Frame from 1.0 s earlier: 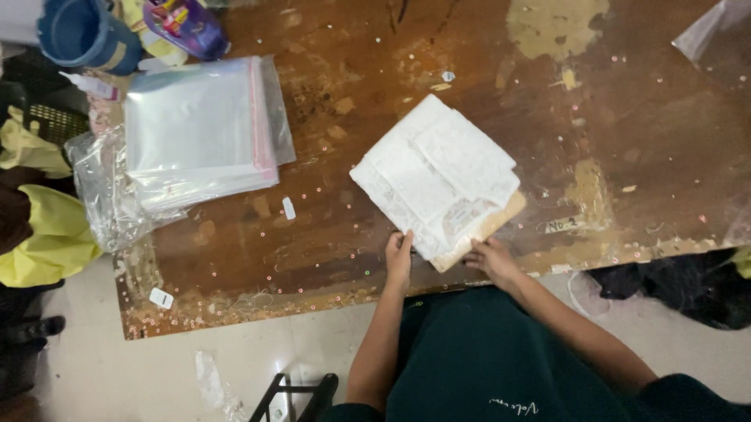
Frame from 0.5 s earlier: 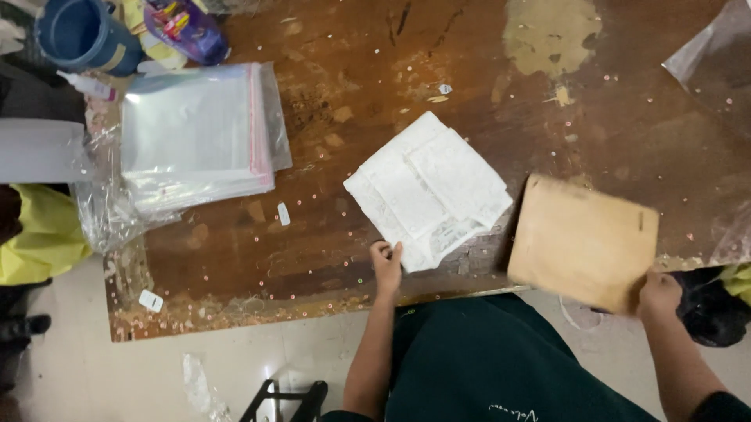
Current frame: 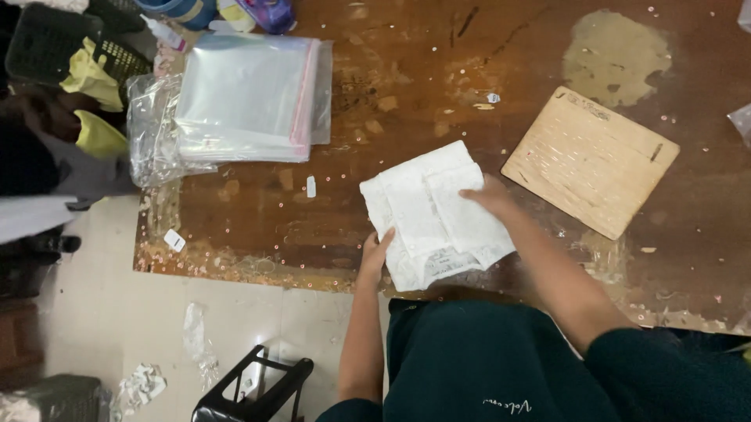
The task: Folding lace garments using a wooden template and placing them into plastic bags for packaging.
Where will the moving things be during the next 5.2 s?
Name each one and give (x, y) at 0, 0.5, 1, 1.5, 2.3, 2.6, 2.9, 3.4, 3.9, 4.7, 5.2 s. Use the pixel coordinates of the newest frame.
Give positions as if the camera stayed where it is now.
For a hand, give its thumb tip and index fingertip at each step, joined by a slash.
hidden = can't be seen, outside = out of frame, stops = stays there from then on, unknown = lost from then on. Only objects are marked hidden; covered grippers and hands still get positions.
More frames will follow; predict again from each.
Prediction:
white lace garment: (434, 217) (445, 206) (447, 216) (452, 215) (524, 250) (555, 267) (531, 248) (501, 243) (470, 218) (474, 207) (480, 211)
clear plastic bag: hidden hidden hidden (246, 83) (392, 211) (395, 210) (411, 200) (438, 185) (446, 185) (461, 182) (470, 186)
left hand: (397, 228)/(385, 231) (435, 216)/(419, 204) (352, 156)/(354, 155) (286, 127)/(283, 126) (449, 251)/(439, 241) (467, 227)/(459, 201) (465, 198)/(475, 191) (498, 244)/(513, 231) (496, 274)/(506, 261) (435, 228)/(418, 213) (480, 270)/(476, 232)
right hand: (457, 192)/(473, 179) (438, 198)/(459, 179) (432, 191)/(452, 182) (441, 188)/(462, 184) (516, 229)/(534, 223) (553, 245)/(567, 240) (534, 251)/(536, 234) (494, 251)/(504, 251) (468, 227)/(477, 220) (468, 215)/(489, 192) (486, 226)/(514, 196)

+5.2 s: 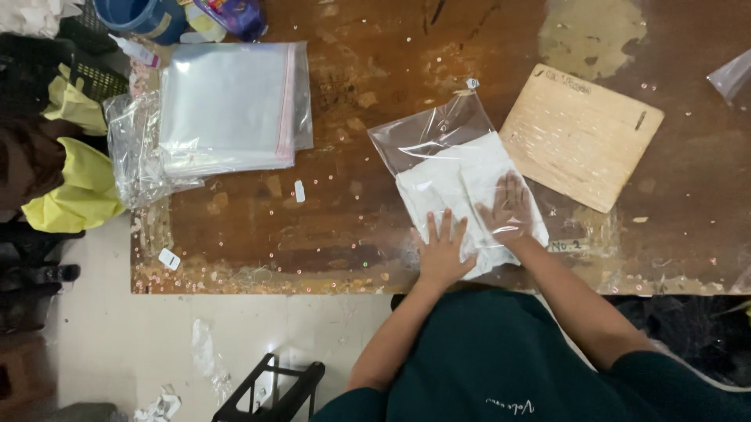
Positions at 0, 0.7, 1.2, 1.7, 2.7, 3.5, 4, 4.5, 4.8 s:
white lace garment: (469, 202) (466, 207) (456, 191) (421, 162) (443, 165) (421, 164) stops
clear plastic bag: (455, 178) (452, 183) (445, 172) (426, 163) (445, 170) (432, 173) (425, 170) (418, 172) (418, 170)
left hand: (473, 262)/(465, 223) (464, 262)/(478, 243) (469, 253)/(480, 238) (425, 222)/(399, 213) (427, 250)/(401, 212) (411, 253)/(411, 245) (398, 241)/(402, 242) (372, 243)/(368, 225) (389, 248)/(389, 247)
right hand: (475, 216)/(500, 184) (463, 260)/(466, 232) (456, 242)/(451, 214) (417, 225)/(408, 207) (485, 222)/(494, 212) (423, 259)/(417, 253) (431, 265)/(434, 265) (607, 206)/(600, 196) (482, 226)/(483, 225)

